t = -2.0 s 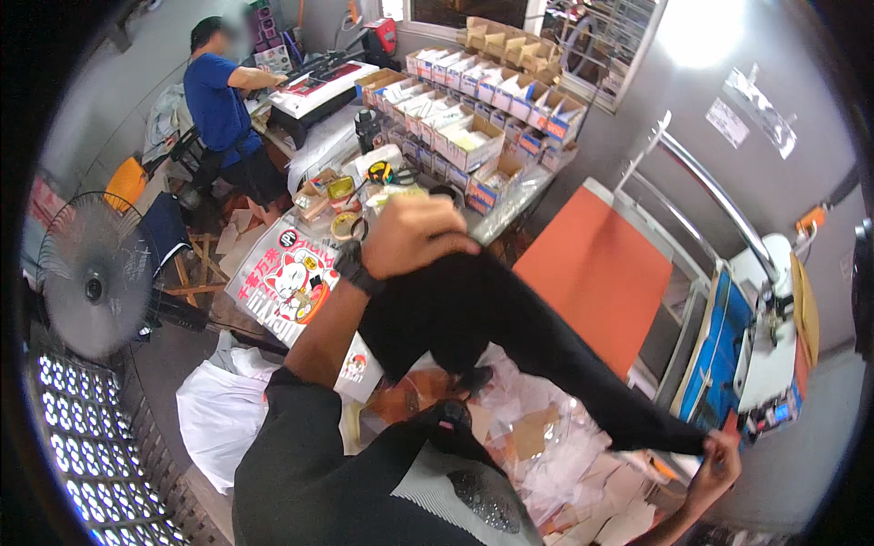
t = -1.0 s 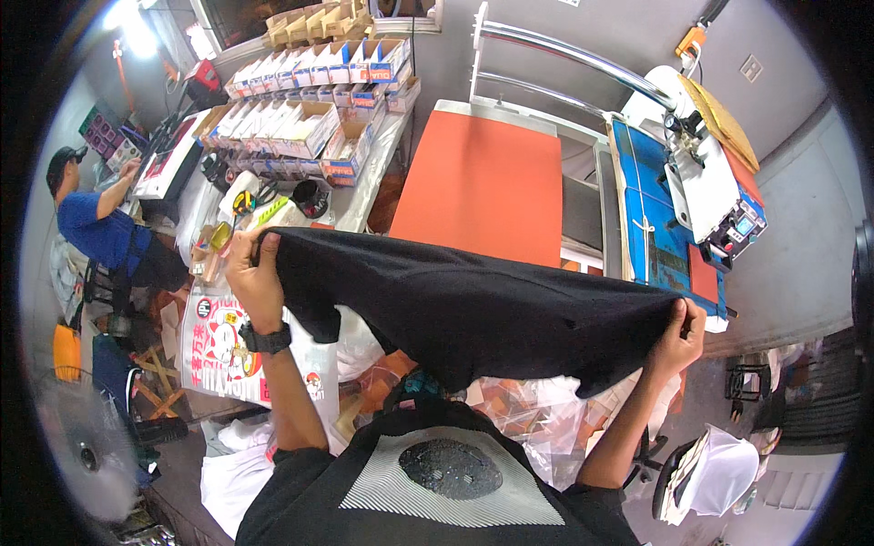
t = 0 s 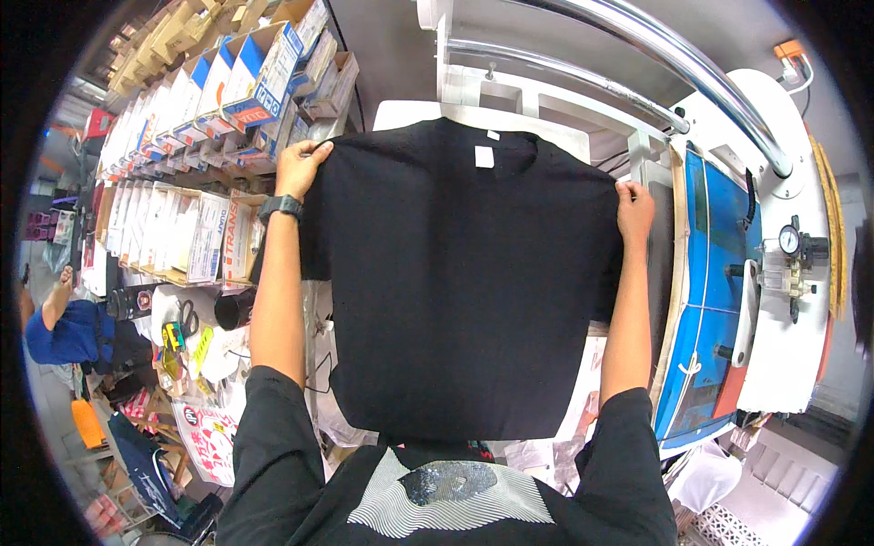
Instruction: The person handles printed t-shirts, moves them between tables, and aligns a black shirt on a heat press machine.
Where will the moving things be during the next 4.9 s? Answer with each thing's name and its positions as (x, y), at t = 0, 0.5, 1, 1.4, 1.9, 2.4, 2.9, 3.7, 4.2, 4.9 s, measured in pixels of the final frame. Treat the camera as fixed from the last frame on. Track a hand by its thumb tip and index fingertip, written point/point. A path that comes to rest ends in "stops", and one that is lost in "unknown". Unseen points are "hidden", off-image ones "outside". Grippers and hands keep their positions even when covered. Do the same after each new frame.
black t-shirt: (462, 280) (464, 282) (453, 353) (450, 367) (464, 342) stops
small red silicone pad: (266, 360) (266, 360) (266, 360) (266, 360) (266, 360) (266, 360) (273, 337) (473, 205) (467, 221) (473, 219)
left hand: (328, 146)/(324, 147) (338, 372)/(356, 372) (282, 419)/(290, 418) (300, 446)/(306, 447) (428, 334)/(415, 303) (441, 256)/(415, 214) (284, 353)/(259, 353) (441, 242)/(438, 218) (458, 240)/(453, 229) (450, 219)/(453, 210)
right hand: (620, 186)/(622, 186) (566, 393)/(547, 394) (595, 437)/(587, 439) (576, 454)/(567, 459) (521, 339)/(539, 312) (552, 260)/(571, 235) (567, 271)/(575, 248) (496, 205)/(486, 182) (485, 238)/(480, 220) (503, 227)/(496, 217)

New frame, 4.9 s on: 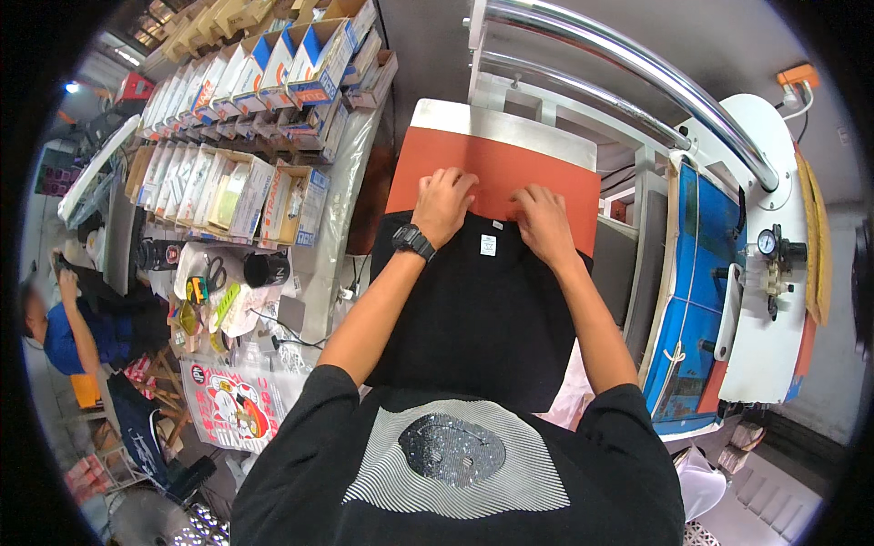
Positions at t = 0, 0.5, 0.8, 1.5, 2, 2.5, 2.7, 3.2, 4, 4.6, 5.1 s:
black t-shirt: (478, 314) (477, 317) (479, 316) (473, 316) (473, 317) (473, 324) (475, 320) (478, 317) (445, 300) stops
left hand: (475, 203)/(478, 196) (477, 248)/(476, 230) (474, 219)/(469, 210) (465, 270)/(480, 223) (463, 275)/(475, 224) (467, 276)/(478, 225) (467, 268)/(478, 221) (470, 215)/(468, 202) (497, 259)/(490, 239) (483, 252)/(477, 218) (266, 246)/(259, 239)
right hand: (519, 216)/(514, 206) (508, 259)/(510, 237) (513, 230)/(516, 216) (508, 284)/(511, 235) (509, 285)/(511, 235) (507, 286)/(507, 232) (513, 279)/(517, 233) (532, 231)/(540, 219) (511, 282)/(511, 229) (504, 276)/(510, 223) (469, 202)/(483, 171)

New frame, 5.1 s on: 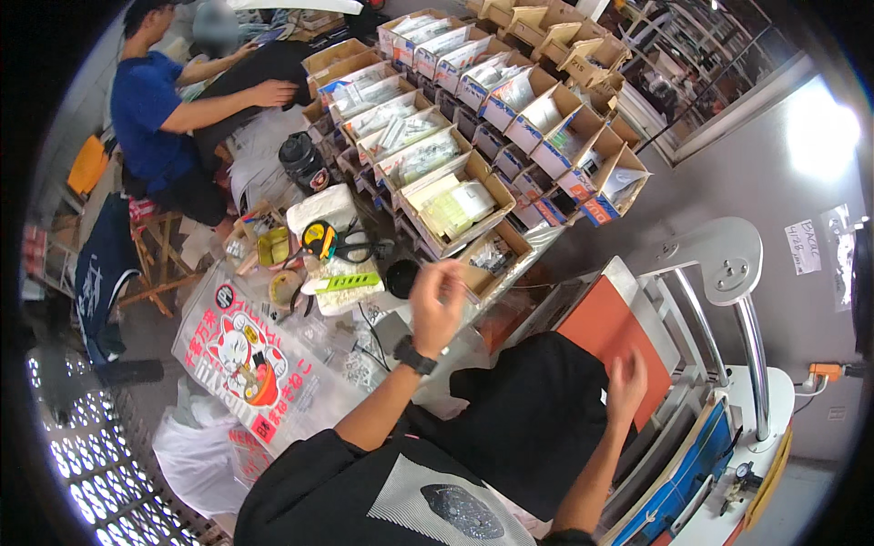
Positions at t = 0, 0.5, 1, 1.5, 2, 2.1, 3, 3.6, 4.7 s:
row of cardboard label bins: (399, 139) (404, 142) (421, 136) (422, 134) (424, 134) (424, 134) (426, 144) stops
left hand: (468, 283)/(464, 270) (431, 218)/(411, 212) (470, 210)/(444, 201) (475, 204)/(449, 202) (479, 207)/(455, 205) (481, 207)/(457, 208) (467, 255)/(464, 242) (413, 227)/(403, 237) (410, 229)/(408, 227)
right hand: (614, 362)/(633, 347) (611, 215)/(602, 220) (570, 260)/(568, 261) (496, 285)/(528, 269) (488, 297)/(513, 273) (487, 300)/(512, 275) (494, 291)/(521, 272) (506, 377)/(503, 367) (567, 439)/(569, 428)

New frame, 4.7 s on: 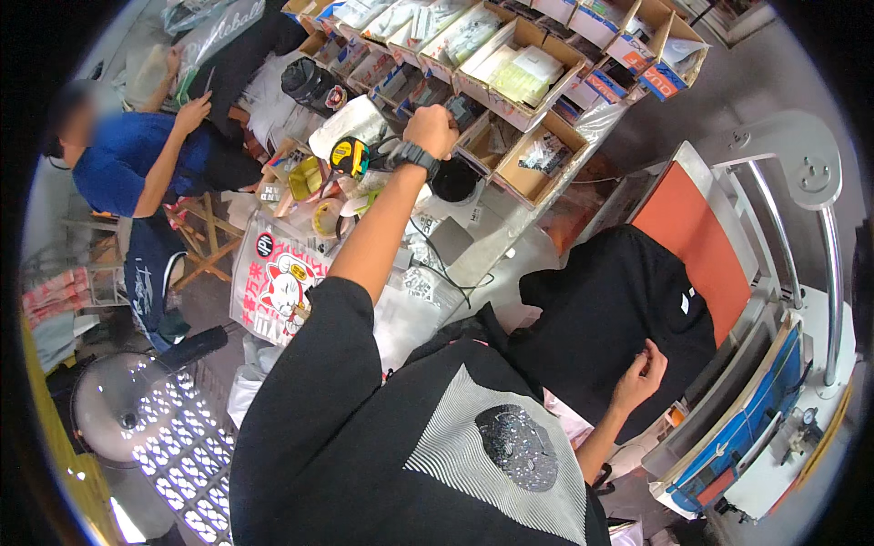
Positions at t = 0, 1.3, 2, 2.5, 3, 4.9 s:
black t-shirt: (612, 325) (612, 325) (612, 325) (612, 325) (612, 325) (639, 349)
small neck label transfer: hidden hidden (458, 102) (512, 182) (562, 242) (620, 359)
small neck label transfer: hidden hidden (440, 113) (467, 152) (451, 109) hidden
left hand: (450, 129)/(448, 128) (447, 116)/(446, 118) (432, 123)/(435, 125) (455, 163)/(459, 161) (450, 126)/(439, 112) (654, 305)/(672, 284)
right hand: (648, 355)/(650, 342) (631, 349)/(629, 338) (548, 267)/(545, 258) (519, 178)/(514, 182) (566, 262)/(563, 259) (673, 326)/(690, 306)

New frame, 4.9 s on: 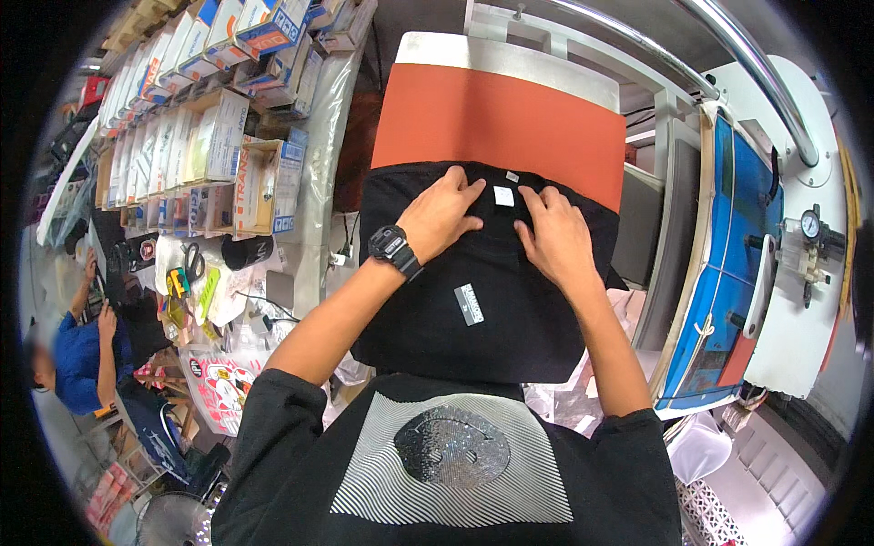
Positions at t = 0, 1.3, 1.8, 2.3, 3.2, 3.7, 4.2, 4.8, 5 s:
small neck label transfer: (468, 304) (468, 311) (500, 206) stops
left hand: (475, 222)/(481, 183) (464, 317)/(467, 301) (467, 227)/(466, 208) (473, 227)/(472, 202) (480, 231)/(477, 204) stops
right hand: (522, 225)/(528, 190) (476, 323)/(481, 314) (516, 212)/(524, 209) (522, 217)/(534, 205) (512, 235)/(524, 213) stops

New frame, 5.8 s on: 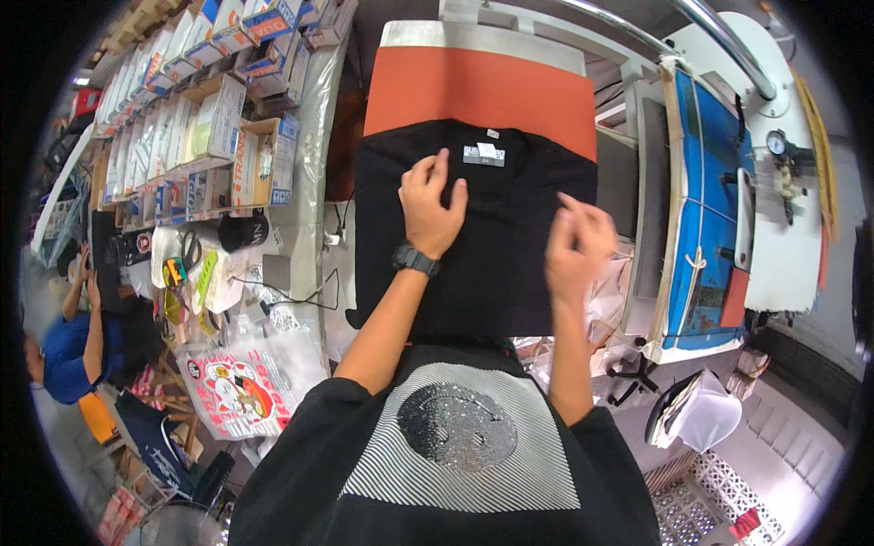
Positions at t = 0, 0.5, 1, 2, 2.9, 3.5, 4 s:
blue and white heat press head: (748, 212) (737, 199) (741, 196) (583, 167) (568, 210) hidden hidden
left hand: (456, 181)/(445, 151) (297, 314)/(299, 310) (389, 356)/(389, 356) (373, 337)/(373, 338) (472, 345)/(468, 341) (572, 474)/(571, 473) (548, 540)/(543, 545)
right hand: (573, 216)/(573, 204) (742, 314)/(752, 311) (751, 305)/(751, 304) (609, 340)/(729, 329) (504, 501)/(504, 498) (533, 526)/(536, 526) (539, 539)/(540, 540)

